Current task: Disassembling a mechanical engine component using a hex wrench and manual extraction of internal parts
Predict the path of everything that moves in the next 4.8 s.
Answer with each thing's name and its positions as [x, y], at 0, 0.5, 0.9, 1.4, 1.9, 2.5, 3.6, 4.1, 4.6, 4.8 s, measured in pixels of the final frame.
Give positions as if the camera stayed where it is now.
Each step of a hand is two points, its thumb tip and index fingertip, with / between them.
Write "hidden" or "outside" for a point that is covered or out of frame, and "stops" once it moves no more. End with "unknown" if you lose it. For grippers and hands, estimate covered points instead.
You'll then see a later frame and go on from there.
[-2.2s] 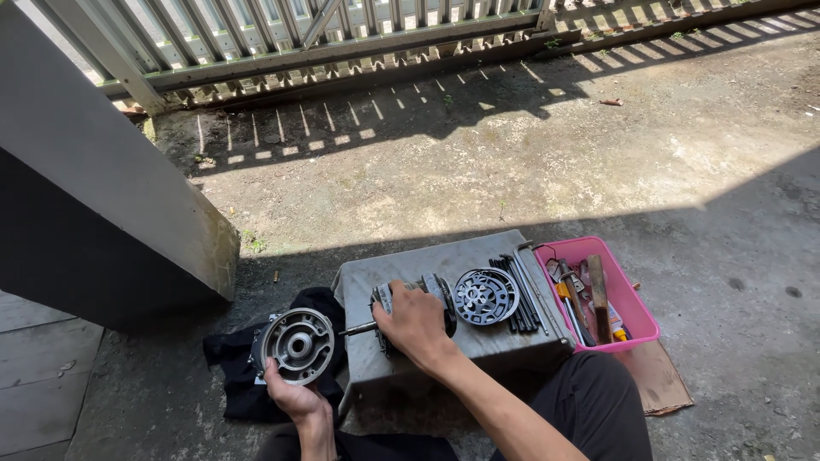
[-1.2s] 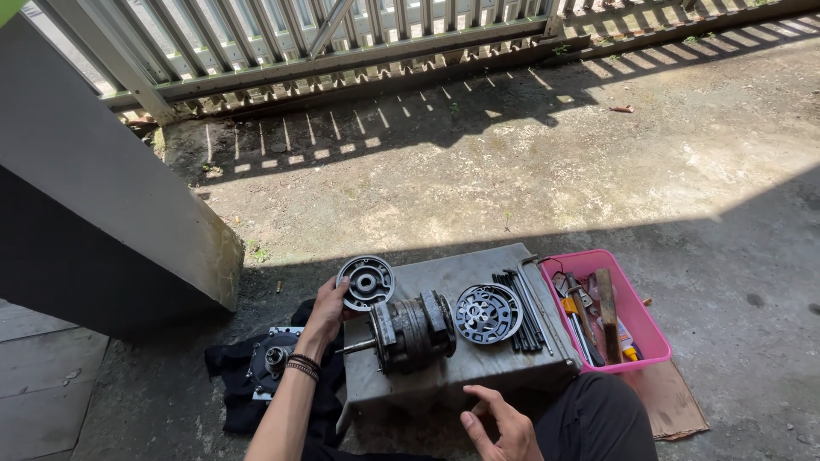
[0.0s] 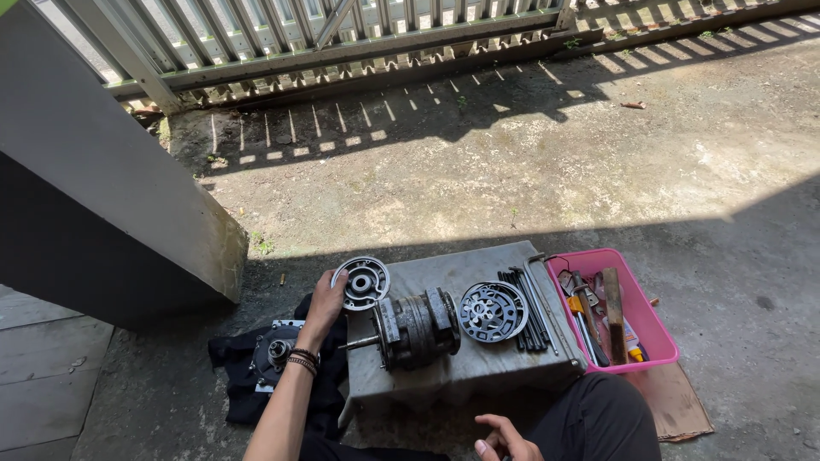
round silver end cover: [492, 312] [492, 312] [492, 312] [489, 308] [492, 309] [488, 311] [532, 312] [528, 318] [512, 318] [513, 318]
dark patterned gasket plate: [489, 311] [489, 311] [489, 311] [489, 311] [489, 307] [487, 310] [529, 309] [524, 317] [508, 316] [508, 316]
left hand: [343, 273]/[345, 275] [316, 306]/[309, 292] [366, 394]/[355, 373] [486, 395]/[474, 361] [491, 340]/[459, 328] [490, 338]/[456, 328] [513, 330]/[496, 301] [513, 328]/[509, 306] [494, 323]/[485, 297] [495, 321]/[483, 295]
right hand: [481, 445]/[481, 421] [510, 431]/[508, 405] [528, 378]/[535, 352] [493, 313]/[526, 288] [500, 316]/[525, 290] [496, 321]/[518, 291] [544, 325]/[538, 315] [537, 338]/[533, 321] [536, 342]/[531, 319] [556, 344]/[553, 323]

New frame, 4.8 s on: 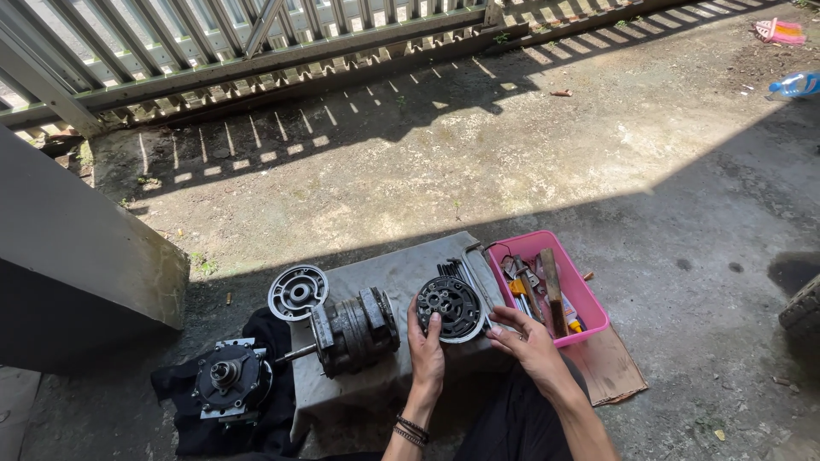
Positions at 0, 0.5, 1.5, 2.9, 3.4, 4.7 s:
round silver end cover: [451, 310] [439, 303] [435, 298] [439, 302] stops
pink plastic tub of tools: [548, 288] [548, 288] [530, 263] [510, 232] stops
left hand: [437, 315]/[425, 290] [429, 308]/[406, 287] [425, 307]/[404, 292] [432, 312]/[409, 295] stops
right hand: [494, 330]/[493, 310] [573, 314]/[572, 303] [562, 300]/[559, 301] [542, 331]/[553, 303] [537, 311]/[545, 292] [459, 301]/[457, 291]

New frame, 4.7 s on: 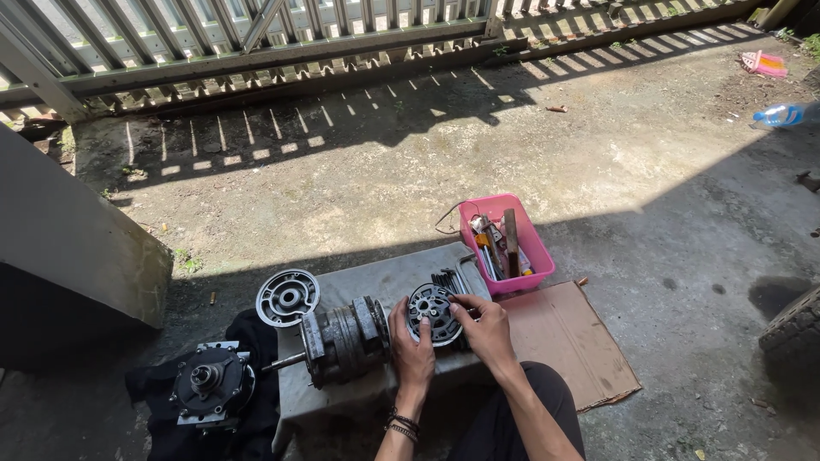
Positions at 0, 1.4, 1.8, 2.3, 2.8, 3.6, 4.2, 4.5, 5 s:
thin black O-ring: [436, 314] [461, 325] [502, 329] [557, 307] [520, 326] stops
left hand: [423, 320]/[407, 298] [452, 330]/[461, 326] [475, 336]/[481, 339] [481, 343]/[479, 343] [439, 335]/[439, 328] [429, 336]/[406, 312] [433, 337]/[408, 314] [436, 338]/[412, 313] [422, 337]/[392, 307]
right hand: [454, 309]/[453, 299] [470, 322]/[460, 325] [528, 305]/[522, 305] [570, 289]/[565, 289] [542, 322]/[544, 318] [446, 312]/[458, 294] [452, 309]/[458, 291] [459, 311]/[456, 298] [465, 312]/[463, 307]

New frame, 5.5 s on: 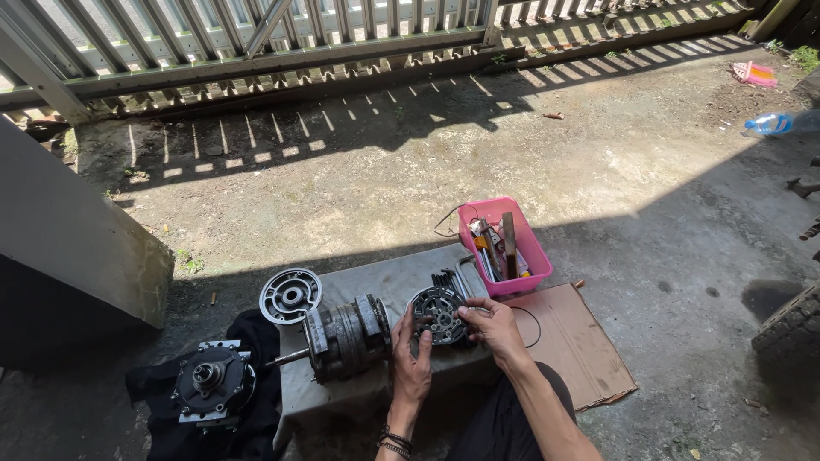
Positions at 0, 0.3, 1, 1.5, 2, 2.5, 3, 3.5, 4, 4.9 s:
dark patterned gasket plate: [437, 314] [439, 314] [525, 304] [519, 327] stops
left hand: [429, 332]/[413, 304] [432, 333]/[413, 307] [438, 334]/[416, 311] [441, 336]/[417, 311] [442, 346]/[416, 316] [403, 380]/[394, 352] [342, 325]/[311, 301] [332, 323]/[313, 301] [317, 389]/[271, 371] [311, 389]/[310, 380]
right hand: [464, 311]/[463, 304] [456, 321]/[461, 303] [540, 310]/[541, 306] [532, 331]/[538, 326] [520, 303]/[522, 290] [413, 327]/[418, 330] [385, 324]/[384, 317] [386, 324]/[391, 329] [385, 323]/[383, 326] [394, 316]/[385, 336]

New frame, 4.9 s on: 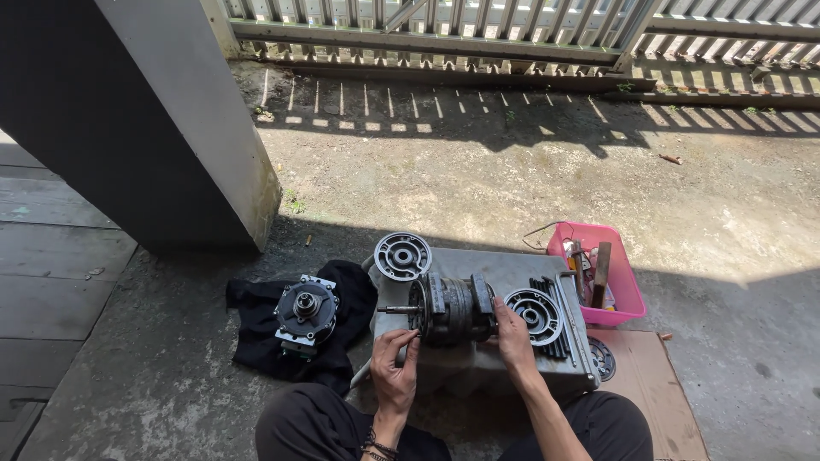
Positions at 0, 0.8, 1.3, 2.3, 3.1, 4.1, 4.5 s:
perforated steel valve plate: [492, 310] [491, 315] [490, 318] [484, 320] [512, 330] [545, 365] [544, 371]
left hand: [419, 341]/[418, 333] [422, 354]/[415, 335] [455, 319]/[430, 284] [444, 294]/[428, 271] [442, 294]/[427, 270] [532, 366]/[520, 338] [550, 371]/[532, 353]
right hand: [499, 301]/[480, 317] [497, 309]/[486, 307] [497, 296]/[471, 298] [491, 292]/[474, 282] [540, 310]/[513, 295] [565, 347]/[547, 331] [553, 371]/[546, 346]

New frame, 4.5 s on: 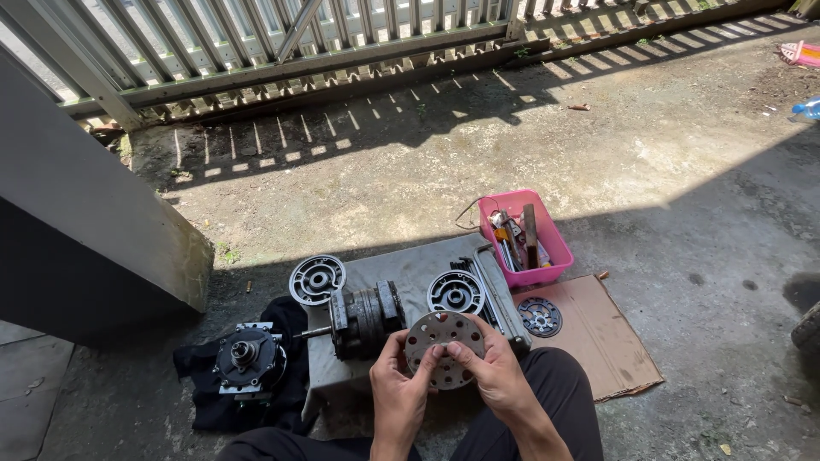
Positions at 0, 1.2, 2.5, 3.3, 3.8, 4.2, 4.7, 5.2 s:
perforated steel valve plate: [445, 350] [482, 348] [421, 378] [431, 374] [443, 367] [430, 369] [442, 355] [440, 363]
left hand: [442, 349]/[429, 337] [413, 379]/[421, 371] [388, 386]/[420, 366] [412, 371]/[419, 365] [423, 381]/[424, 373] [411, 370]/[418, 365] [434, 382]/[431, 369] [434, 391]/[422, 364]
right hand: [449, 348]/[444, 326] [505, 328]/[495, 324] [435, 409]/[413, 392] [451, 414]/[441, 355] [456, 354]/[455, 340] [445, 364]/[449, 352] [443, 358]/[455, 336] [440, 369]/[451, 361]

